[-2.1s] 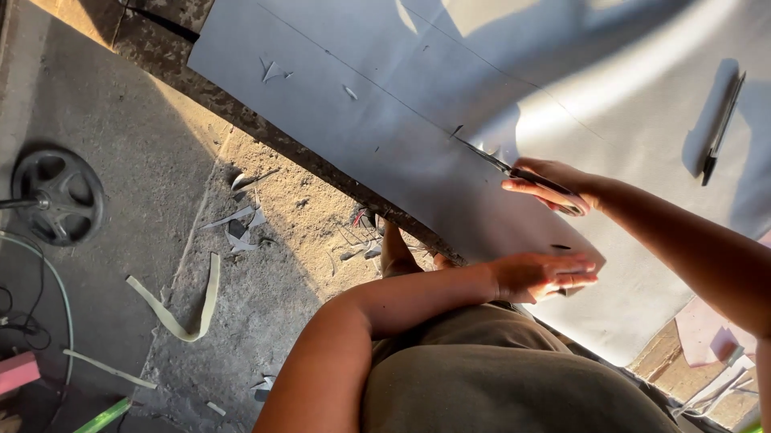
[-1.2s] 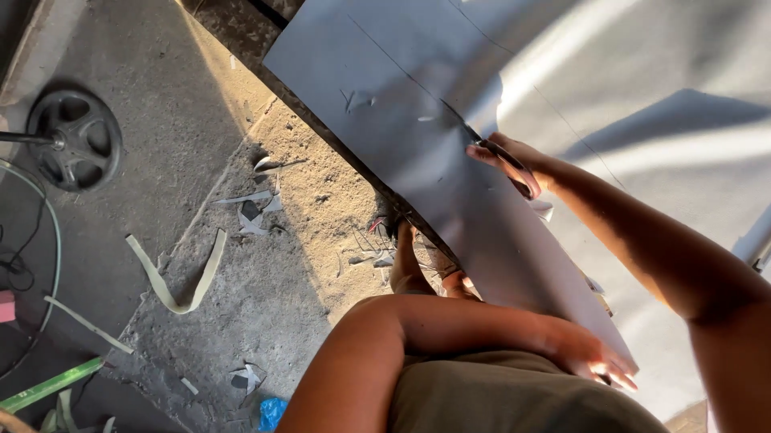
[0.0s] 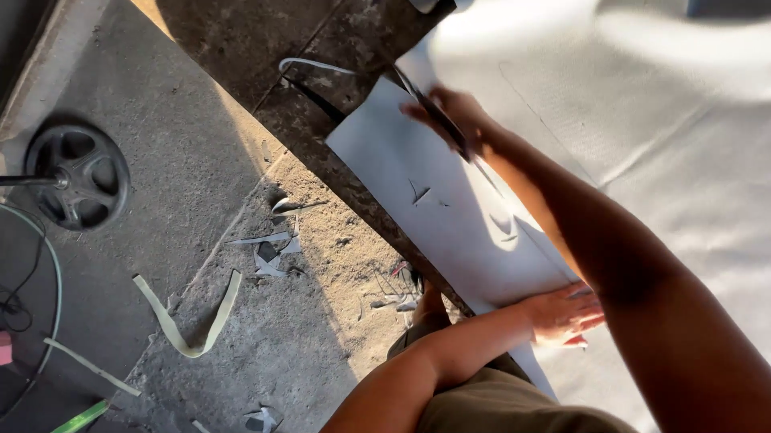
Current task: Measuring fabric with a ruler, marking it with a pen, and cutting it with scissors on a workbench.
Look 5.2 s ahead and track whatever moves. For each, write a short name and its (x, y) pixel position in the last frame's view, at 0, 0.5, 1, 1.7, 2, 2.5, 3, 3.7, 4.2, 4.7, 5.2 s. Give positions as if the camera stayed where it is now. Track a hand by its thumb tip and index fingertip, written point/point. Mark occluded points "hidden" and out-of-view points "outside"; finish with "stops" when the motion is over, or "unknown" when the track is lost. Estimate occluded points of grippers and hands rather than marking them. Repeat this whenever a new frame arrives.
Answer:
scissors with dark pink handles: (434, 112) (661, 363) (665, 404) outside (678, 432) outside outside outside (665, 374) (634, 321) (643, 290)
long white-and-black fabric piece: (446, 216) (450, 238) (450, 238) (450, 238) (467, 245) (485, 247) (512, 282) outside (716, 223) (701, 219) (705, 212)
left hand: (584, 342)/(601, 316) (514, 229)/(514, 205) (489, 234)/(497, 212) (473, 220)/(476, 199) (532, 354)/(553, 347) (611, 366)/(605, 366) outside (648, 192)/(677, 207) (505, 227)/(565, 215) (606, 243)/(626, 232) (610, 237)/(618, 236)
right hand: (405, 108)/(423, 112) (635, 357)/(663, 350) (638, 397)/(673, 395) outside (678, 432)/(700, 429) outside outside outside (676, 363)/(662, 347) (630, 305)/(607, 308) (638, 270)/(618, 278)

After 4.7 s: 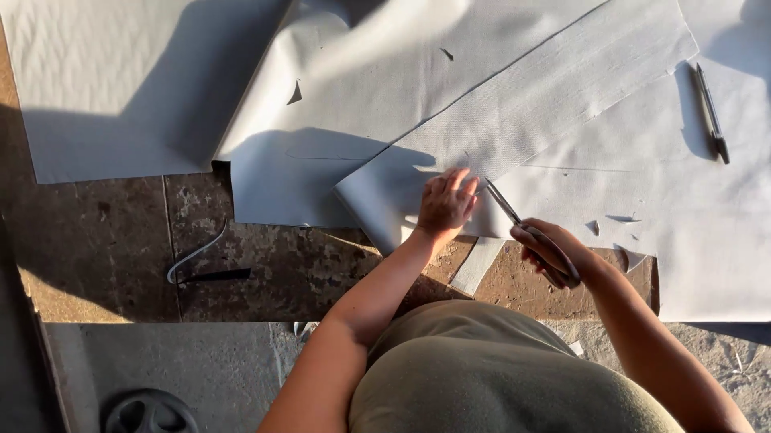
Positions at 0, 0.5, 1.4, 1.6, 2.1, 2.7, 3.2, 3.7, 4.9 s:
scissors with dark pink handles: (531, 237) (513, 214) (477, 180) (464, 170) (498, 155) (469, 265) (539, 248) (558, 196) (552, 193)
long white-and-black fabric piece: (518, 120) (516, 113) (500, 110) (505, 103) (526, 92) stops
small folded white fabric piece: hidden hidden hidden hidden (427, 190) (457, 254) (482, 240) (497, 222) (501, 222)
left hand: (476, 193)/(477, 177) (468, 192)/(472, 187) (451, 190)/(454, 184) (445, 194)/(450, 191) (480, 244)/(486, 235) (390, 235)/(411, 226) (472, 243)/(437, 229) (471, 240)/(439, 226) (474, 217)/(462, 206)
right hand: (513, 233)/(513, 239) (490, 209)/(498, 215) (450, 177)/(467, 192) (436, 169)/(451, 178) (476, 176)/(473, 162) (450, 276)/(437, 246) (537, 250)/(538, 231) (543, 205)/(551, 181) (564, 194)/(561, 183)

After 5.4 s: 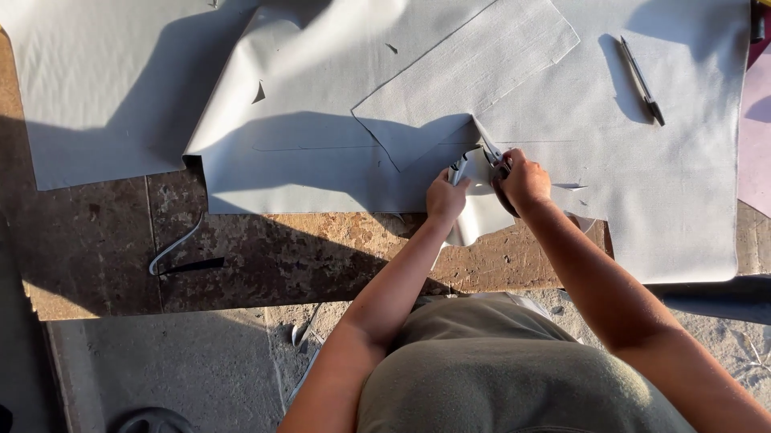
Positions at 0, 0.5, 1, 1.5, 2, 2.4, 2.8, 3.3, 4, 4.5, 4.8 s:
scissors with dark pink handles: (498, 165) (519, 220) (510, 226) (478, 235) (396, 221) (364, 151) (390, 133) (458, 199) (448, 215) (443, 136) (428, 119)
long white-and-black fabric piece: (465, 79) (465, 79) (465, 79) (465, 79) (465, 79) (465, 79) (470, 67) (412, 188) (414, 199) (405, 165) (401, 162)
small folded white fabric piece: (475, 198) (462, 194) (473, 203) (418, 223) (349, 249) (302, 210) (287, 206) stops
left hand: (474, 178)/(457, 170) (460, 176)/(438, 168) (460, 192)/(446, 173) (408, 203)/(388, 174) (321, 216)/(304, 186) (271, 202)/(236, 167) (332, 207)/(320, 186) (398, 204)/(383, 204) (390, 224)/(388, 228) (381, 187)/(359, 199) (376, 190)/(364, 193)
right hand: (505, 175)/(506, 159) (515, 220)/(500, 209) (496, 232)/(489, 225) (462, 247)/(460, 226) (375, 249)/(382, 199) (354, 165)/(363, 139) (394, 140)/(398, 125) (433, 201)/(444, 190) (430, 228)/(443, 207) (437, 146)/(443, 127) (424, 125)/(427, 111)

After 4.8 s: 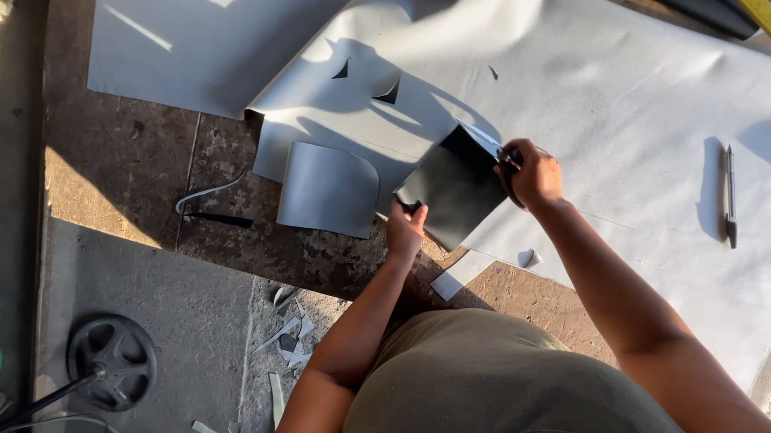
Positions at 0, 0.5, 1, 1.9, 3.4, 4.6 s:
scissors with dark pink handles: (504, 159) (523, 152) (516, 165) (521, 145) (563, 302) (568, 317)
long white-and-black fabric piece: (455, 185) (457, 184) (458, 182) (459, 185) (527, 243) (494, 291)
left hand: (423, 206)/(409, 204) (423, 200)/(405, 203) (440, 198)/(415, 197) (431, 203)/(417, 193) (537, 257)/(513, 216) (509, 299)/(511, 244)
right hand: (497, 162)/(505, 150) (510, 155)/(526, 141) (508, 170)/(525, 156) (499, 159)/(511, 140) (547, 321)/(554, 284) (542, 346)/(553, 300)

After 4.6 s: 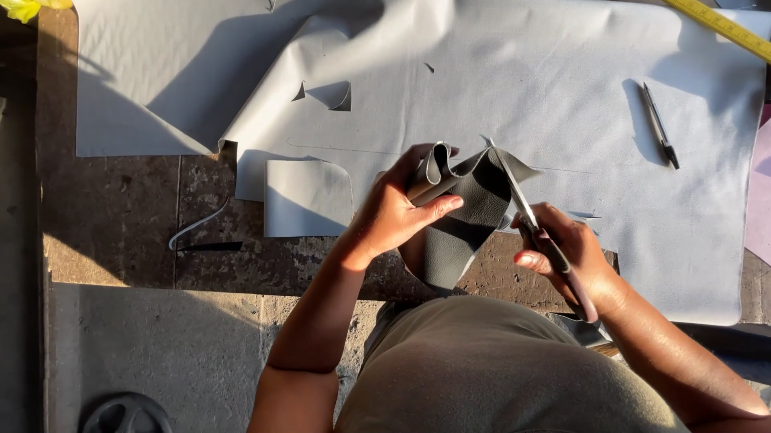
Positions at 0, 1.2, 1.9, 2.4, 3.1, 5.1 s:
scissors with dark pink handles: (538, 238) (557, 203) (531, 179) (537, 205) stops
long white-and-black fabric piece: (458, 214) (370, 216) (426, 186) (474, 97) hidden (659, 134)
small folded white fabric piece: (307, 198) (307, 198) (307, 198) (315, 202) (336, 203) hidden
left hand: (461, 198)/(449, 147) (377, 208)/(396, 201) (430, 205)/(413, 164) (310, 177)/(305, 169) (343, 199)/(342, 166) (359, 83)/(370, 83)
right hand: (511, 252)/(516, 217) (535, 207)/(557, 195) (450, 188)/(486, 187) (537, 104)/(549, 108) unknown

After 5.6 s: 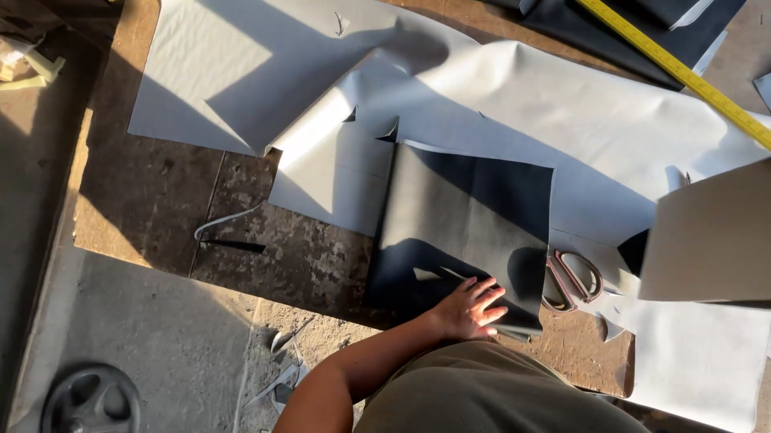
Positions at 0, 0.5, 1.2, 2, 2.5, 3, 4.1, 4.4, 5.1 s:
scissors with dark pink handles: (569, 277) (569, 277) (569, 277) (560, 268) (637, 395) (624, 411) (610, 352) (613, 331) (685, 297)
large white fabric sheet: (482, 132) (482, 132) (482, 132) (482, 132) (482, 132) (482, 132) (599, 176) (608, 170) (593, 182)
large folded black fabric piece: (464, 235) (432, 227) (469, 226) outside (393, 3) (393, 3) (393, 3) hidden hidden
left hand: (494, 331)/(504, 309) (335, 270)/(344, 266) (392, 235)/(381, 229) outside (556, 255)/(568, 244) (582, 370)/(585, 365) (606, 316)/(605, 317) (620, 324)/(612, 320) (613, 285)/(618, 274)

